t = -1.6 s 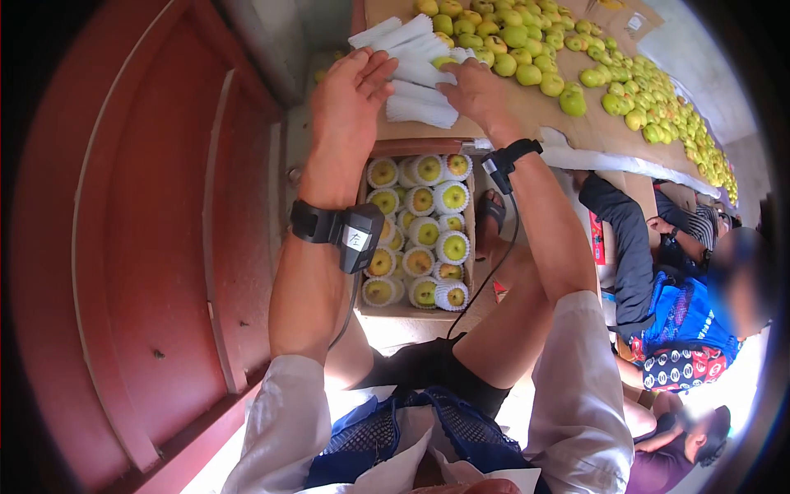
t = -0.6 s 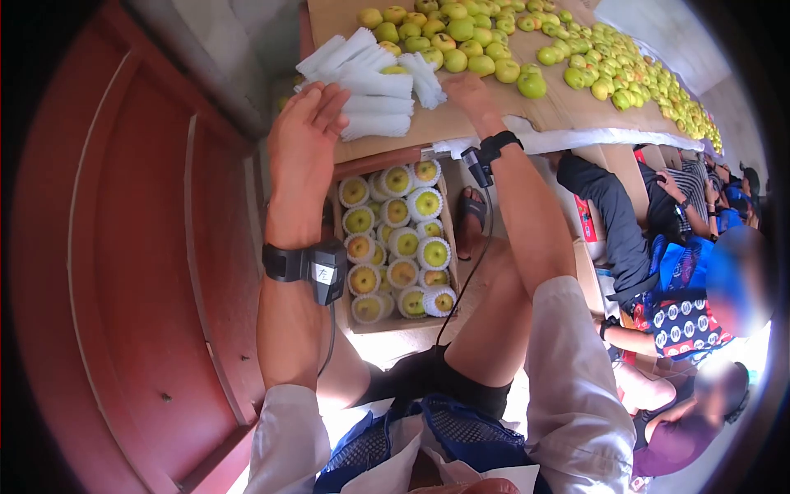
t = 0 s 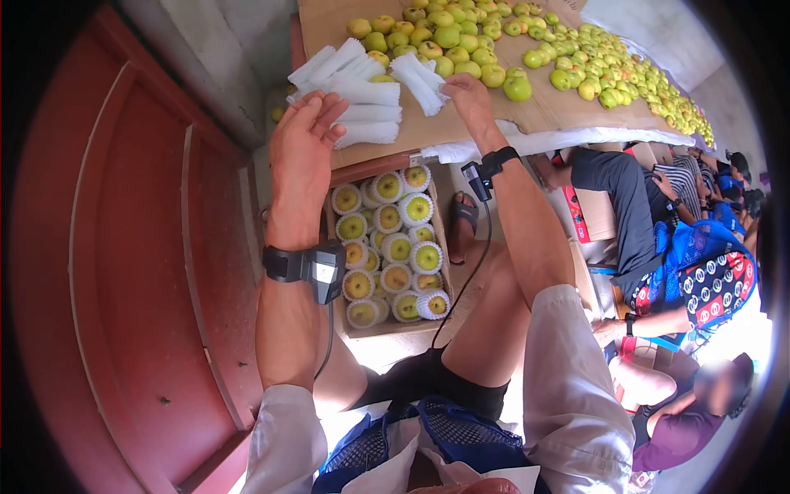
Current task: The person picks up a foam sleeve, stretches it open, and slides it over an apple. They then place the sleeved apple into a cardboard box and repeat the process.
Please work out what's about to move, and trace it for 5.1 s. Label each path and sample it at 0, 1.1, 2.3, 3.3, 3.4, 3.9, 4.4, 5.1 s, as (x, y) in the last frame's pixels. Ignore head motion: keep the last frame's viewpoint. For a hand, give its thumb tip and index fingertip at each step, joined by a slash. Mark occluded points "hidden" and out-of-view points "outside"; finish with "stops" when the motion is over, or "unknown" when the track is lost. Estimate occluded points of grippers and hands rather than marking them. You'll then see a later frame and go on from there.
white foam net sleeve: (423, 82) (373, 80) (382, 114) (378, 112) (378, 111) (382, 111) (382, 111) (398, 133)
left hand: (316, 99)/(321, 94) (355, 89)/(367, 84) (364, 98)/(363, 100) (354, 96)/(358, 99) (355, 96)/(359, 99) (363, 97)/(366, 96) (376, 106)/(377, 106) (383, 101)/(389, 110)
right hand: (442, 87)/(446, 84) (404, 92)/(399, 89) unknown

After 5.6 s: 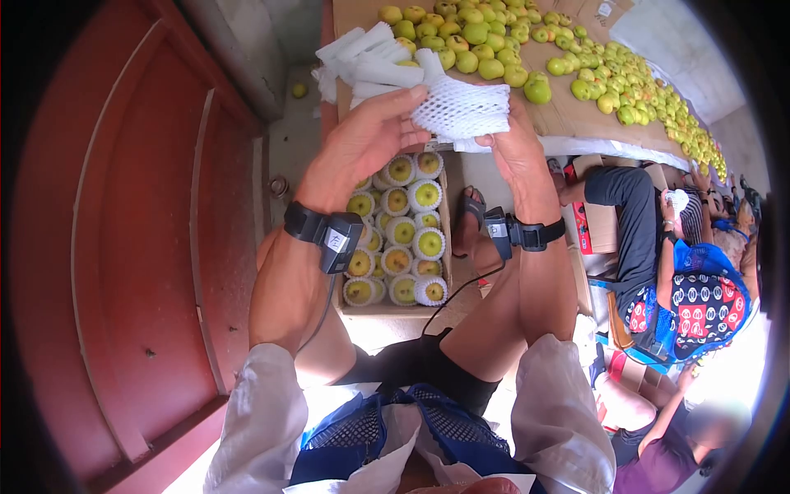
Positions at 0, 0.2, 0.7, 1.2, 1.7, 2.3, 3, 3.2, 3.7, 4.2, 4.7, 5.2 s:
white foam net sleeve: (462, 109) (453, 120) (439, 128) (448, 135) (439, 124) (432, 126) (441, 123) (440, 128) (447, 131) (444, 139) (447, 142) (427, 103)
left hand: (416, 91)/(432, 90) (426, 100)/(441, 94) (428, 113)/(442, 98) (438, 124)/(445, 106) (427, 113)/(426, 105) (420, 112)/(401, 107) (428, 126)/(417, 111) (420, 137)/(406, 117) (422, 99)/(435, 118) (426, 115)/(435, 112) (430, 119)/(439, 119) (404, 88)/(424, 85)
right hand: (472, 101)/(461, 91) (464, 107)/(453, 98) (462, 107)/(448, 101) (455, 114)/(448, 105) (452, 116)/(454, 111) (451, 112)/(457, 113) (465, 110)/(473, 109) (461, 116)/(470, 111) (465, 115)/(467, 102) (460, 124)/(458, 103) (462, 127)/(459, 108) (470, 103)/(448, 109)

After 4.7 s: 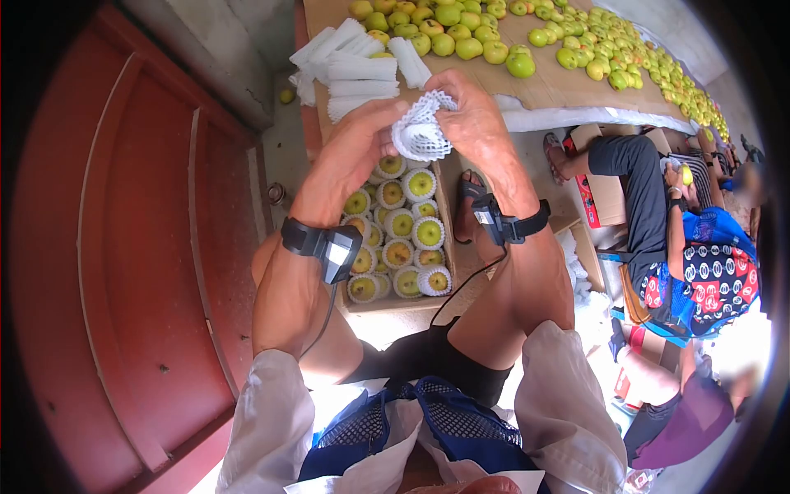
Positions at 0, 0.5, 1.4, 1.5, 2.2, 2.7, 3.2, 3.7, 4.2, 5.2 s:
white foam net sleeve: (422, 127) (393, 91) (410, 104) (412, 108) (426, 140) (380, 105) (373, 99) (354, 105) (359, 103) (371, 101)
left hand: (400, 106)/(411, 106) (365, 80)/(388, 73) (365, 90)/(394, 75) (375, 89)/(400, 79) (412, 121)/(433, 122) (383, 92)/(388, 83) (372, 85)/(377, 77) (349, 95)/(356, 85) (353, 90)/(359, 82) (368, 89)/(377, 80)
right hand: (436, 111)/(430, 91) (435, 84)/(416, 94) (442, 85)/(422, 84) (440, 81)/(424, 83) (431, 99)/(416, 98) (424, 93)/(418, 95) (462, 68)/(461, 70) (512, 39)/(517, 34) (482, 51)/(493, 49) (518, 71)/(520, 67)

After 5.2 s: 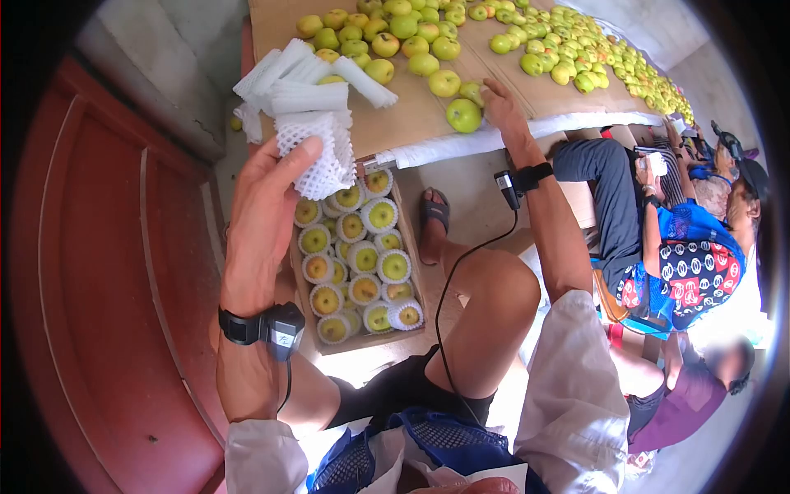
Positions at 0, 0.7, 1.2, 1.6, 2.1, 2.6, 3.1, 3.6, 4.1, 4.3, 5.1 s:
white foam net sleeve: (317, 154) (315, 155) (315, 158) (311, 156) (313, 155) (353, 139) (363, 149) (349, 156) (418, 95) (435, 113) (421, 129)
large green apple: (463, 116) (460, 117) (421, 121) (419, 125) (414, 126) (414, 126) (414, 126) (414, 126) (414, 126) (414, 126) (418, 120)
left hand: (312, 142)/(324, 125) (310, 139)/(319, 122) (310, 140)/(320, 122) (307, 140)/(313, 122) (317, 139)/(323, 125) (306, 130)/(320, 132) (317, 133)/(350, 124) (316, 130)/(341, 123) (392, 72)/(412, 69) (412, 90)/(426, 90) (401, 109)/(394, 114)
right hand: (481, 86)/(483, 81) (462, 120)/(478, 110) (418, 142)/(429, 100) (414, 148)/(424, 101) (341, 163)/(354, 136) (382, 130)/(373, 120) (393, 135)/(380, 125) (391, 135)/(372, 132) (463, 71)/(432, 69) (461, 91)/(440, 94) (428, 99)/(428, 102)

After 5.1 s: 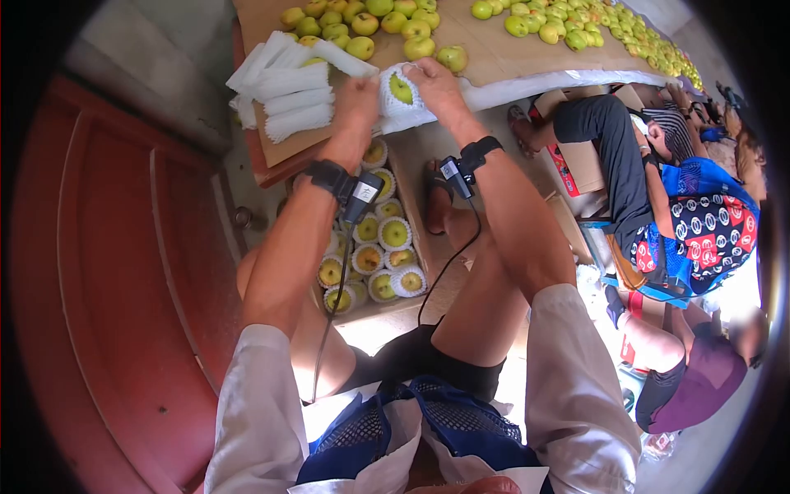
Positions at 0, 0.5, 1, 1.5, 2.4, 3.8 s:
white foam net sleeve: (401, 95) (401, 101) (379, 97) (355, 108) (360, 107) (333, 133)
large green apple: (401, 89) (402, 92) (382, 89) (363, 96) (366, 101) (345, 113)
left hand: (377, 79)/(374, 85) (372, 83)/(378, 90) (339, 84)/(351, 87) (314, 96)/(334, 93) (326, 93)/(343, 99) (300, 131)/(324, 117)
right hand: (403, 66)/(405, 70) (410, 69)/(408, 75) (394, 55)/(390, 64) (371, 60)/(368, 67) (371, 60)/(370, 67) (378, 69)/(365, 79)

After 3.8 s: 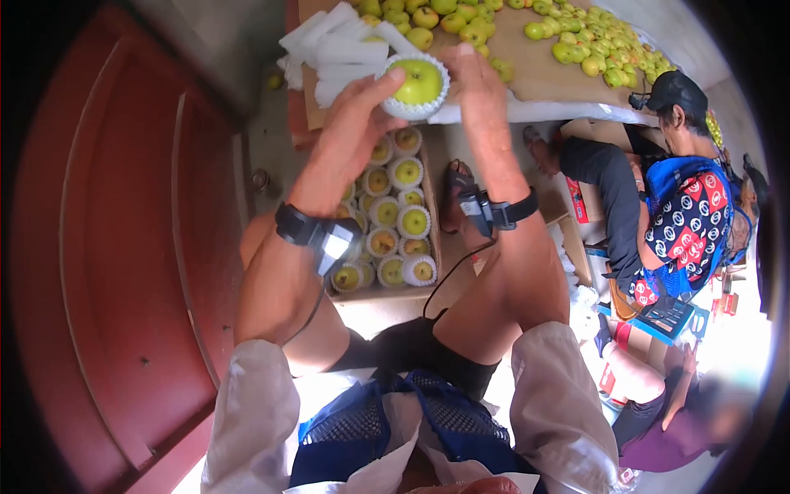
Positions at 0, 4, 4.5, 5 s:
white foam net sleeve: (413, 88) hidden hidden (373, 189)
large green apple: (416, 83) hidden hidden (376, 189)

